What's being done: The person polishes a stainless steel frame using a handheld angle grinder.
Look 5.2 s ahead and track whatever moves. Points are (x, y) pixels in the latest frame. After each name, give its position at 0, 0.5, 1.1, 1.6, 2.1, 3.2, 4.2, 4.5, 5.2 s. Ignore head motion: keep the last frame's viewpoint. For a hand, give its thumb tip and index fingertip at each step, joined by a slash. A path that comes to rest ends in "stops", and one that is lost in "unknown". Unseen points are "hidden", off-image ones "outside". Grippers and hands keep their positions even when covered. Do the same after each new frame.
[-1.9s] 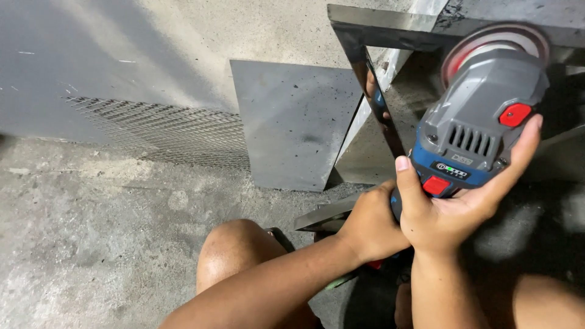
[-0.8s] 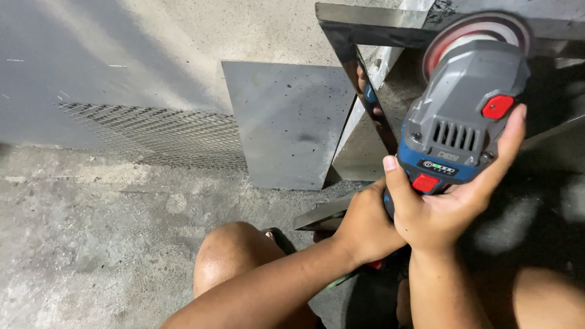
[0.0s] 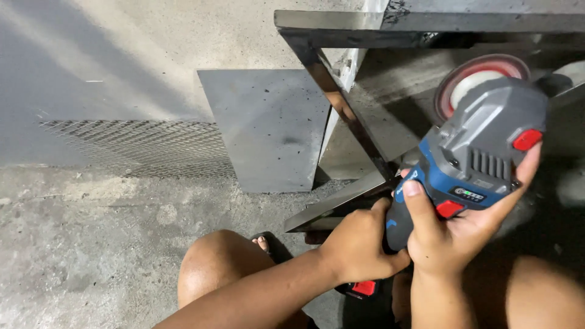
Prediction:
blue and gray cordless angle grinder: (457, 174) (543, 268) (556, 292) (535, 277) (515, 243) (528, 149) (443, 142) (436, 138) (404, 131)
left hand: (402, 255)/(386, 219) (363, 235)/(350, 215) (349, 219)/(340, 204) (351, 212)/(345, 200) (385, 242)/(373, 223) (477, 256)/(447, 201) (412, 219)/(406, 181) (409, 216)/(401, 177) (396, 205)/(385, 176)
right hand: (420, 188)/(528, 147) (533, 278)/(569, 243) (563, 309)/(566, 262) (537, 302)/(545, 254) (495, 262)/outside outside (431, 163)/(453, 114) (423, 163)/(457, 112) (394, 156)/(416, 97)

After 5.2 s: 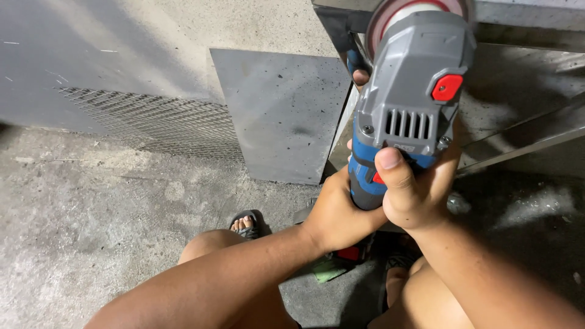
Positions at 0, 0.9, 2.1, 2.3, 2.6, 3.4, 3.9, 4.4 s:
blue and gray cordless angle grinder: (402, 130) (443, 138) (410, 128) (421, 130) (437, 135) (439, 137) (411, 132) (448, 142)
left hand: (389, 209)/(381, 177) (411, 219)/(409, 184) (397, 209)/(390, 179) (402, 212)/(396, 180) (409, 219)/(404, 185) (407, 222)/(400, 188) (399, 212)/(394, 183) (415, 225)/(409, 192)
right hand: (384, 154)/(415, 92) (423, 161)/(467, 106) (390, 151)/(422, 89) (400, 154)/(433, 97) (417, 160)/(455, 103) (418, 161)/(446, 111) (391, 156)/(430, 93) (426, 165)/(471, 108)

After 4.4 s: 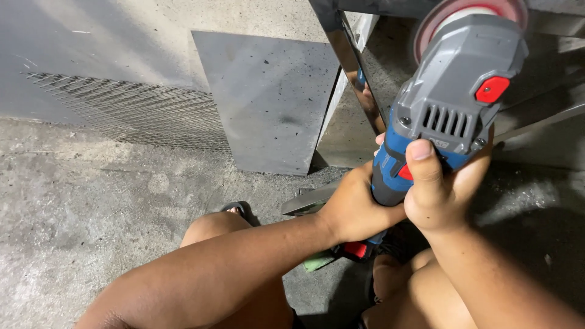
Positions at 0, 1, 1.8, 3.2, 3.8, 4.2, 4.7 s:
blue and gray cordless angle grinder: (436, 127) (395, 120) (398, 119) (427, 125) (399, 120) (431, 128) (432, 129)
left hand: (404, 211)/(398, 179) (384, 201)/(378, 170) (383, 202)/(379, 174) (400, 209)/(396, 177) (385, 203)/(379, 174) (404, 210)/(397, 179) (404, 211)/(400, 178)
right hand: (415, 148)/(459, 92) (377, 144)/(415, 78) (378, 143)/(414, 81) (409, 147)/(450, 90) (381, 143)/(421, 81) (413, 153)/(448, 98) (414, 150)/(461, 91)

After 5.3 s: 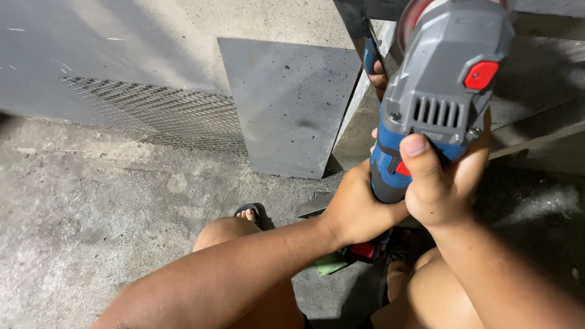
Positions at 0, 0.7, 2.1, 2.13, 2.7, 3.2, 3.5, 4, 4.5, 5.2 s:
blue and gray cordless angle grinder: (429, 120) (463, 132) (466, 131) (468, 131) (451, 127) (433, 119) (455, 129) (462, 133) (466, 144) (487, 150)
left hand: (409, 204)/(404, 176) (426, 216)/(421, 184) (427, 214)/(421, 185) (429, 215)/(422, 186) (419, 211)/(414, 178) (409, 203)/(405, 175) (422, 212)/(419, 180) (427, 216)/(422, 185) (425, 220)/(422, 190) (430, 233)/(427, 199)
right hand: (411, 141)/(447, 78) (445, 152)/(480, 104) (450, 151)/(479, 102) (451, 151)/(488, 100) (434, 148)/(478, 91) (415, 142)/(456, 79) (438, 150)/(484, 91) (444, 153)/(499, 97) (451, 165)/(502, 109) (502, 164)/(503, 118)

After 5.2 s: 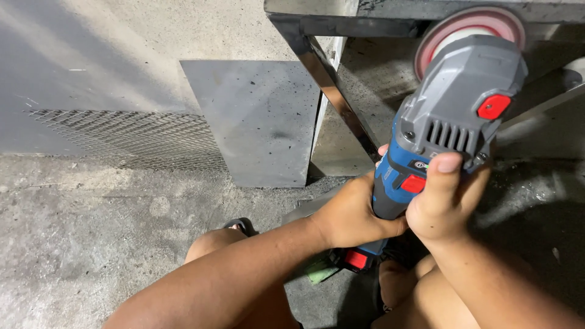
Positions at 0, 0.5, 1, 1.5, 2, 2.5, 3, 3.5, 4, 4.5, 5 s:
blue and gray cordless angle grinder: (439, 142) (420, 129) (415, 129) (428, 131) (419, 130) (428, 133) (418, 130) (406, 125) (395, 124) (384, 123) (397, 125)
left hand: (399, 227)/(395, 194) (395, 220)/(392, 182) (398, 216)/(391, 179) (398, 219)/(394, 183) (401, 216)/(395, 177) (402, 218)/(395, 183) (399, 213)/(393, 176) (394, 210)/(388, 175) (390, 206)/(383, 172) (387, 200)/(379, 172) (391, 206)/(382, 175)
right hand: (444, 156)/(445, 111) (417, 146)/(446, 95) (417, 145)/(432, 92) (429, 146)/(452, 93) (425, 145)/(431, 94) (431, 147)/(447, 96) (420, 143)/(434, 92) (407, 140)/(424, 84) (394, 139)/(406, 84) (384, 140)/(390, 88) (394, 141)/(402, 88)

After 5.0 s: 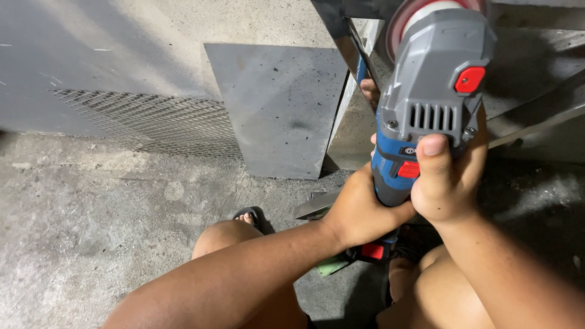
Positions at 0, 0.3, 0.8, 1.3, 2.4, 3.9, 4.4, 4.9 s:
blue and gray cordless angle grinder: (425, 124) (431, 125) (425, 119) (446, 119) (443, 113) (435, 112) (500, 139) (481, 134)
left hand: (411, 207)/(403, 175) (412, 211)/(405, 175) (415, 204)/(407, 171) (426, 207)/(418, 169) (423, 204)/(417, 165) (417, 201)/(408, 165) (434, 222)/(423, 164) (429, 225)/(428, 162)
right hand: (426, 140)/(435, 85) (432, 140)/(450, 85) (431, 135)/(440, 79) (462, 133)/(469, 73) (457, 126)/(467, 65) (447, 126)/(459, 64) (543, 152)/(505, 103) (498, 150)/(513, 91)

